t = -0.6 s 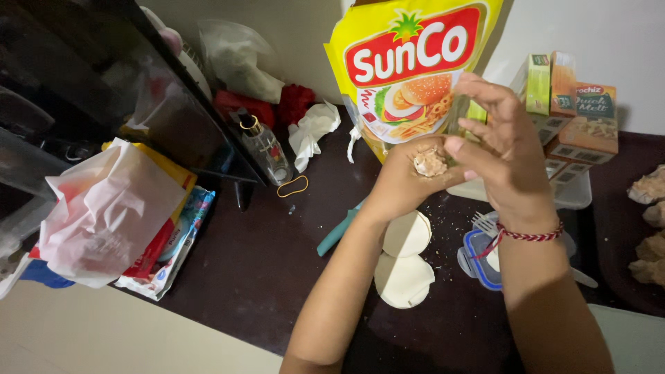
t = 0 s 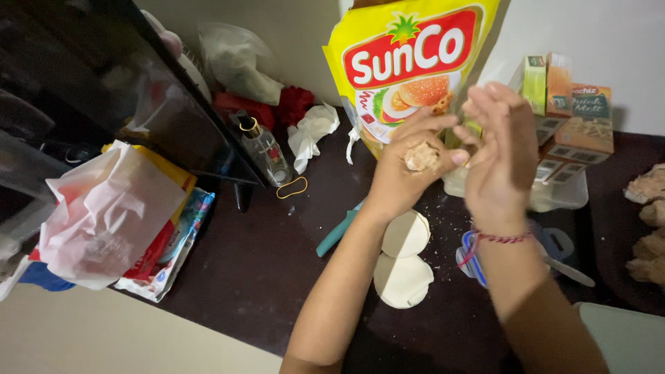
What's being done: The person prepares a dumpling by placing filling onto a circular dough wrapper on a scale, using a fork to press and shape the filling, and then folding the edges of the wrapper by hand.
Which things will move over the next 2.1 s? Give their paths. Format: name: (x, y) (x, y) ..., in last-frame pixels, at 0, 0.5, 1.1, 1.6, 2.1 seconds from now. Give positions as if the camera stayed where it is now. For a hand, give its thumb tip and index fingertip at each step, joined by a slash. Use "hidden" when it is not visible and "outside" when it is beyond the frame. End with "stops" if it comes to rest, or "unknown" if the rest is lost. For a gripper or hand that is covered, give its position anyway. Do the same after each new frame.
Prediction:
dumpling with meat filling: (421, 157) (395, 147) (398, 134) (611, 175) outside
left hand: (465, 160)/(452, 166) (435, 138)/(417, 144) (447, 124)/(423, 121) (610, 201)/(619, 165) outside
right hand: (473, 113)/(467, 97) (462, 139)/(431, 144) (421, 148)/(442, 121) (635, 188)/(657, 161) outside

